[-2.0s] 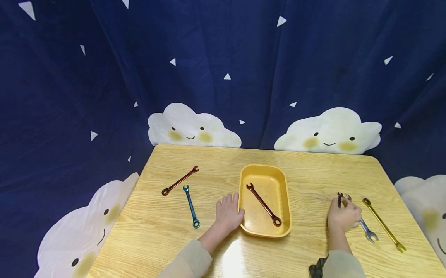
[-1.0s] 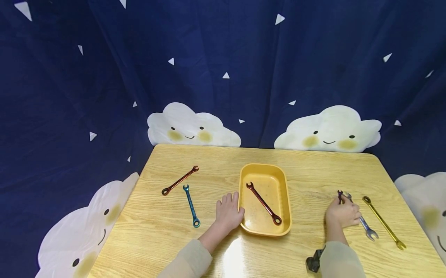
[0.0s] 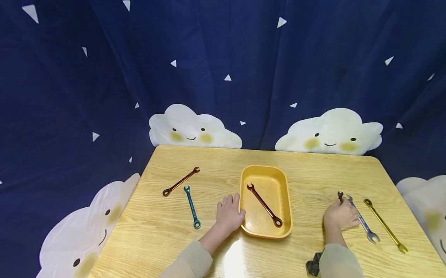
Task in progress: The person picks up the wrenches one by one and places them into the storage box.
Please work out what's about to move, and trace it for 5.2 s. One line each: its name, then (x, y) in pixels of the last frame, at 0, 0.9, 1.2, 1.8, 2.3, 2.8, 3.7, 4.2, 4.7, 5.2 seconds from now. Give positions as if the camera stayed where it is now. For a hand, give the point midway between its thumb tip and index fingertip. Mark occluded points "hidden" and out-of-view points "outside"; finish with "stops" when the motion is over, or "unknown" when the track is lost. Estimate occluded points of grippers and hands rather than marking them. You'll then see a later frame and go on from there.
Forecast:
purple wrench: (341, 201) (342, 200) (342, 198) (338, 189) (328, 182) (318, 178) (300, 175) (290, 176) (280, 178) (271, 181)
right hand: (345, 199) (345, 197) (345, 195) (341, 186) (330, 180) (320, 175) (300, 172) (290, 173) (280, 175) (272, 180)

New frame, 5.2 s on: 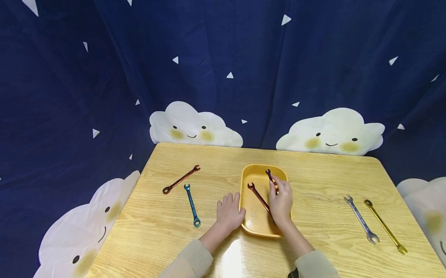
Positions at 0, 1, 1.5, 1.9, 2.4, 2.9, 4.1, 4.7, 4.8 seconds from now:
purple wrench: (272, 181) (257, 190) (252, 193) (249, 193) (249, 194) (248, 195) (249, 196) (259, 204) (259, 204)
right hand: (273, 179) (256, 188) (252, 191) (251, 192) (253, 193) (254, 195) (252, 195) (258, 191) (259, 190)

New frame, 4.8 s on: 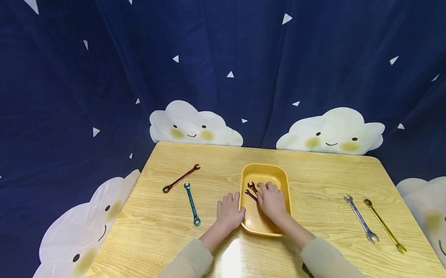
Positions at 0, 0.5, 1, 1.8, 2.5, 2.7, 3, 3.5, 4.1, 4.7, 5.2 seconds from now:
silver wrench: (361, 219) (361, 219) (361, 219) (361, 219) (361, 219) (361, 219) (361, 219) (361, 219) (361, 219) (361, 219) (357, 208)
right hand: (259, 189) (268, 183) (281, 179) (308, 180) (326, 185) (331, 187) (340, 189) (351, 196) (354, 201) stops

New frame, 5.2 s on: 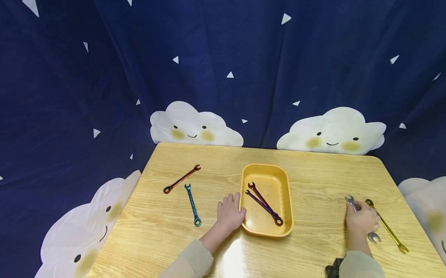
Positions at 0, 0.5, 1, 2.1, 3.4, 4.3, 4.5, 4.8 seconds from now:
silver wrench: (356, 208) (357, 207) (354, 206) (357, 205) (354, 195) (341, 184) (338, 183) (333, 180)
right hand: (355, 203) (357, 202) (357, 203) (359, 202) (355, 190) (342, 179) (339, 177) (334, 174)

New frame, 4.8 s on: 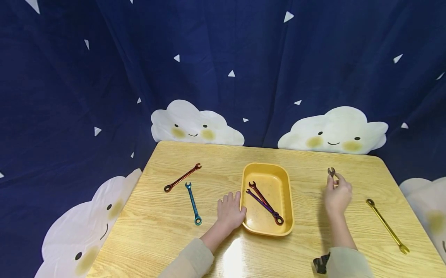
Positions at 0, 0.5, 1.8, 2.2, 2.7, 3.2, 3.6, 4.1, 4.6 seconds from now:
silver wrench: (335, 180) (324, 176) (301, 171) (294, 171) (286, 171) (281, 174) (279, 177) (275, 182) (271, 182)
right hand: (335, 174) (324, 170) (300, 165) (292, 165) (285, 166) (281, 170) (279, 174) (276, 177) (273, 181)

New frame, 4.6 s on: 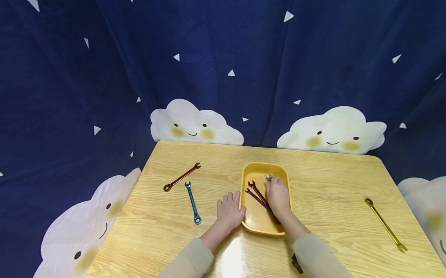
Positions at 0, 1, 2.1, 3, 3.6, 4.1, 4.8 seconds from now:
silver wrench: (270, 181) hidden hidden (272, 200) stops
right hand: (272, 181) (267, 186) (267, 186) (269, 185) (283, 178) (303, 178) (328, 184)

